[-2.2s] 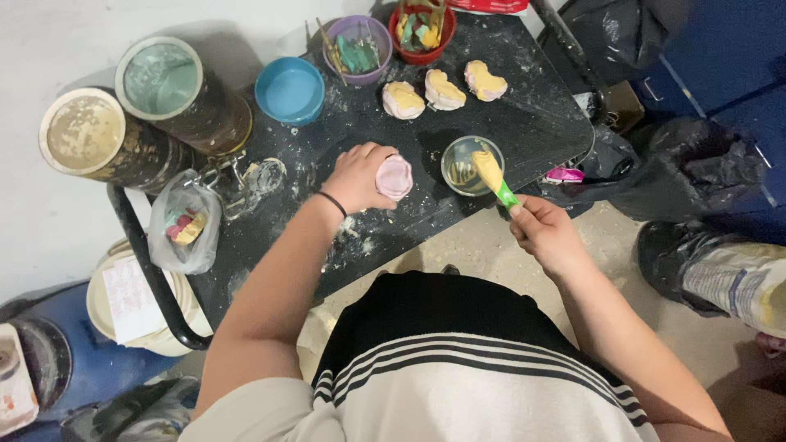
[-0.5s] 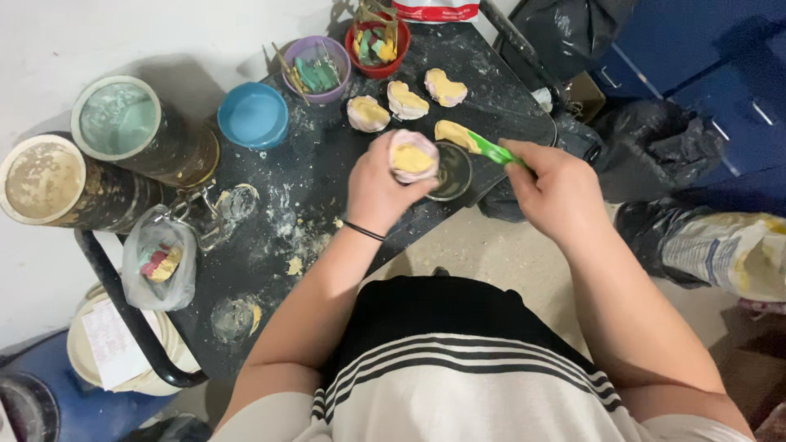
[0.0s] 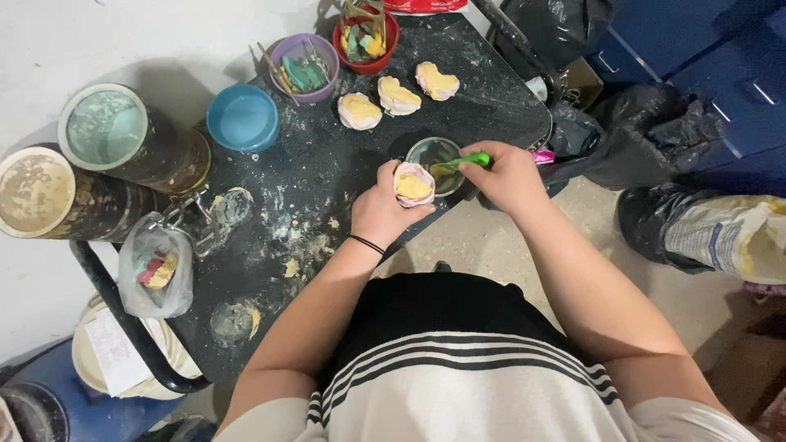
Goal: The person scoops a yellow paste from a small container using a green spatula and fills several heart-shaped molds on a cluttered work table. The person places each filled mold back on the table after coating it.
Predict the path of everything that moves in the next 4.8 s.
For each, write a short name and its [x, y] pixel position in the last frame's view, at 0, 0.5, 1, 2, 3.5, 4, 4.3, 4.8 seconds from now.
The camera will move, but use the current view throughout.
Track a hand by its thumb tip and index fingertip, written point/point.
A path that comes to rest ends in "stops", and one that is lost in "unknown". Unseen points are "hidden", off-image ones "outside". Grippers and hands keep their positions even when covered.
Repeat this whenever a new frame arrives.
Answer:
green spatula: [459, 163] [465, 157] [466, 156] [466, 154] [468, 153] [468, 155] [473, 149] [482, 138]
left hand: [431, 208]/[397, 165] [436, 207]/[402, 163] [443, 209]/[409, 165] [441, 209]/[407, 162] [440, 205]/[406, 163] [442, 209]/[404, 161] [439, 208]/[408, 152] [450, 211]/[434, 167]
right hand: [465, 170]/[464, 160] [471, 154]/[472, 150] [475, 153]/[476, 148] [474, 151]/[476, 147] [474, 148]/[475, 143] [475, 151]/[477, 147] [475, 142]/[499, 117] [424, 206]/[400, 161]

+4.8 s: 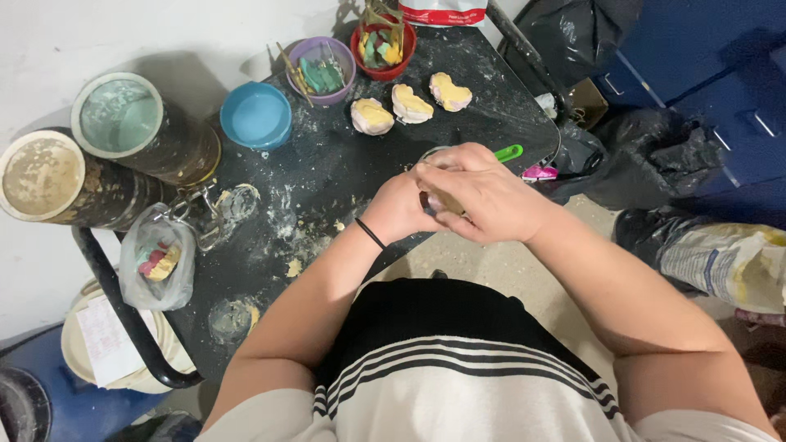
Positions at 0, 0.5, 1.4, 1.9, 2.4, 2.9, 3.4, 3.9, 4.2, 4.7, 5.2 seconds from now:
pink silicone mold: [436, 200] [430, 200] [436, 180] [441, 178] [451, 186] [415, 164] [418, 165] [422, 170] [425, 183] stops
left hand: [459, 221]/[445, 177] [457, 218]/[446, 179] [445, 210]/[444, 163] [435, 203]/[418, 128] [445, 208]/[428, 134] [422, 193]/[396, 124] [427, 201]/[409, 135] [430, 205]/[415, 139] [435, 217]/[418, 155] [441, 220]/[420, 163] [446, 215]/[419, 164]
right hand: [436, 215]/[416, 169] [425, 219]/[407, 187] [438, 183]/[416, 155] [450, 174]/[422, 139] [454, 174]/[429, 144] [490, 182]/[479, 143] [468, 200]/[461, 174] [469, 205]/[473, 174] [502, 186]/[511, 184] [489, 146]/[491, 148] [492, 148]/[493, 151]

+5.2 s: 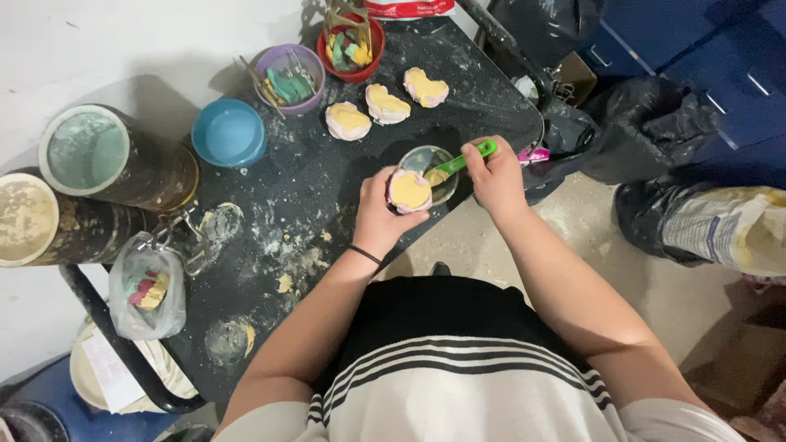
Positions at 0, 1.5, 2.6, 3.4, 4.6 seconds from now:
pink silicone mold: [409, 190] [390, 181] [422, 192] [406, 183] [398, 171]
green spatula: [459, 162] [491, 176] [471, 229] [468, 275] [408, 257]
left hand: [428, 219]/[395, 169] [412, 206]/[374, 163] [435, 234]/[415, 161] [425, 218]/[388, 147] [420, 201]/[379, 135]
right hand: [469, 144]/[471, 147] [474, 167]/[473, 161] [483, 202]/[493, 191] [519, 187]/[518, 192] [516, 185]/[498, 198]

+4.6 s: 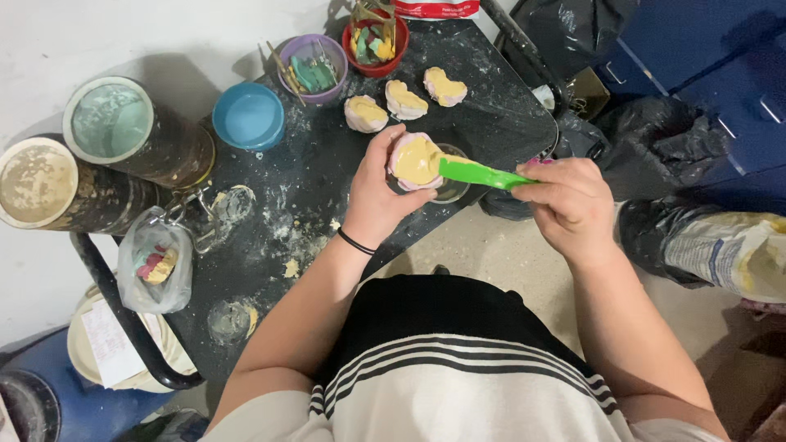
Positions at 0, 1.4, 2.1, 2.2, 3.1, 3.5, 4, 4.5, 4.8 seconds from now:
pink silicone mold: [416, 162] [415, 163] [423, 190] [425, 191] [419, 188] [419, 187] [417, 190] [416, 187] [390, 155]
green spatula: [485, 176] [491, 179] [471, 173] stops
left hand: [435, 193]/[400, 125] [433, 195]/[396, 132] [438, 220]/[411, 167] [440, 221]/[414, 166] [439, 211]/[406, 161] [439, 210]/[407, 158] [438, 212]/[407, 162] [436, 211]/[404, 162] [407, 185]/[378, 131]
right hand: [532, 183]/[513, 194] [536, 195]/[518, 195] [481, 173]/[479, 168] [479, 167]/[480, 165] [484, 163]/[486, 161] [484, 163]/[486, 161] [481, 166]/[484, 161] stops

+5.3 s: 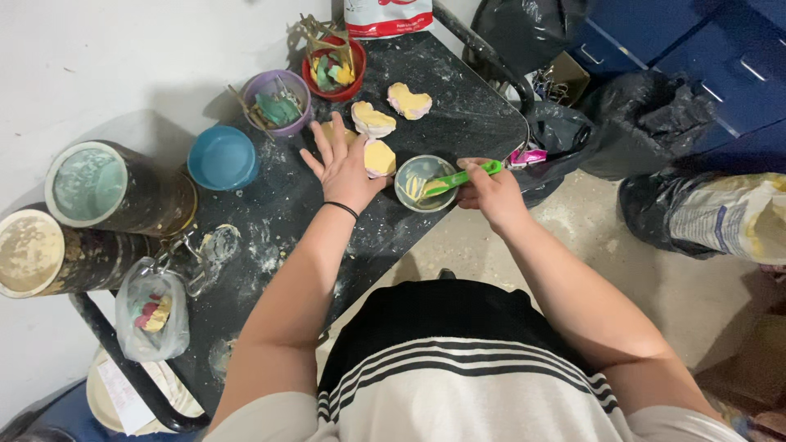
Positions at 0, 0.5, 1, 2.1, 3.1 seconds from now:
green spatula: [461, 178] [458, 175] [392, 207] [385, 245] [407, 233]
small clear round container: [425, 183] [425, 183] [367, 216] [349, 222] [334, 241]
left hand: [384, 180]/[364, 138] [381, 180]/[351, 140] [378, 250]/[342, 182] [360, 245]/[321, 192] [380, 256]/[312, 200]
right hand: [470, 166]/[463, 164] [468, 161]/[461, 160] [397, 194]/[395, 191] [426, 267]/[405, 252] [434, 248]/[429, 255]

